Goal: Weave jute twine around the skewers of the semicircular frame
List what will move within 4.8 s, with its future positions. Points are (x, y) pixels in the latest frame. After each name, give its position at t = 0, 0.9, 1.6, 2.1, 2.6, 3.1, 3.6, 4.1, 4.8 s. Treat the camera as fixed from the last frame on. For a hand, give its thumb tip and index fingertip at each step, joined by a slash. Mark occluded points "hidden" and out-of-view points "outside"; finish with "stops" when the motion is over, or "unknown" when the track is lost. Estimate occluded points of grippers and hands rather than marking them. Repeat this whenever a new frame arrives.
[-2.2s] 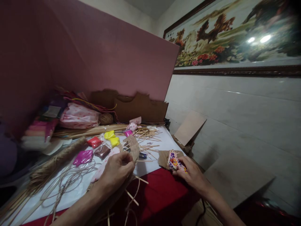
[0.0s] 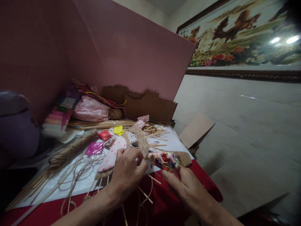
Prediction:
semicircular skewer frame woven with jute twine: (123, 148) (123, 148) (123, 148) (123, 148) (123, 148) (125, 149) (126, 149) (129, 148) (129, 147)
floral-patterned hot glue gun: (166, 161) (167, 161) (167, 161) (167, 162) (185, 152) (183, 164) (192, 170) stops
right hand: (162, 167)/(154, 158) (163, 168)/(155, 158) (163, 169)/(155, 158) (163, 167)/(156, 161) (179, 162)/(179, 176) (189, 170)/(185, 161) (160, 159)/(157, 157) (151, 152)/(148, 156) (152, 158)/(151, 160)

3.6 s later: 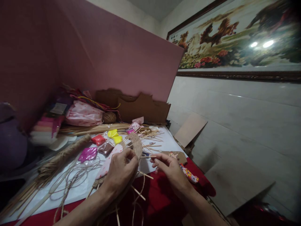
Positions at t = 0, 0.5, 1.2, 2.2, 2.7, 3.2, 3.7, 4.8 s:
left hand: (136, 156)/(136, 163) (139, 157)/(136, 166) (141, 159)/(138, 167) (139, 159)/(138, 166) (139, 159)/(139, 164) (141, 160)/(140, 165) (142, 159)/(139, 165) (139, 159)/(138, 164)
right hand: (154, 159)/(151, 158) (144, 153)/(142, 158) (146, 159)/(145, 161) (144, 160)/(141, 160) (143, 160)/(140, 160) (144, 159)/(141, 160) (142, 159)/(142, 161) (142, 158)/(143, 162)

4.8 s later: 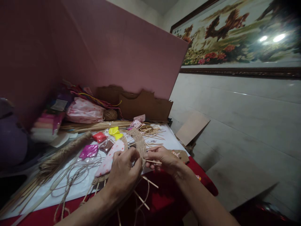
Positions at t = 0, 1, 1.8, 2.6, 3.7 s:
semicircular skewer frame woven with jute twine: (122, 148) (121, 149) (121, 149) (121, 150) (108, 168)
right hand: (143, 156)/(144, 160) (143, 151)/(147, 156) (149, 155)/(146, 152) (147, 149)/(147, 150) (124, 128)/(128, 135)

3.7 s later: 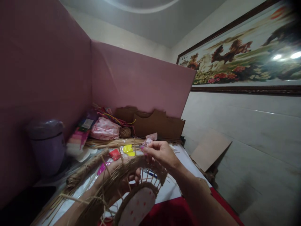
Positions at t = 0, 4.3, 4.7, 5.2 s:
semicircular skewer frame woven with jute twine: (128, 188) (127, 203) (127, 197) (133, 192)
right hand: (143, 148)/(146, 155) (149, 156)/(148, 166) (146, 161)/(144, 166) (144, 158)/(146, 169)

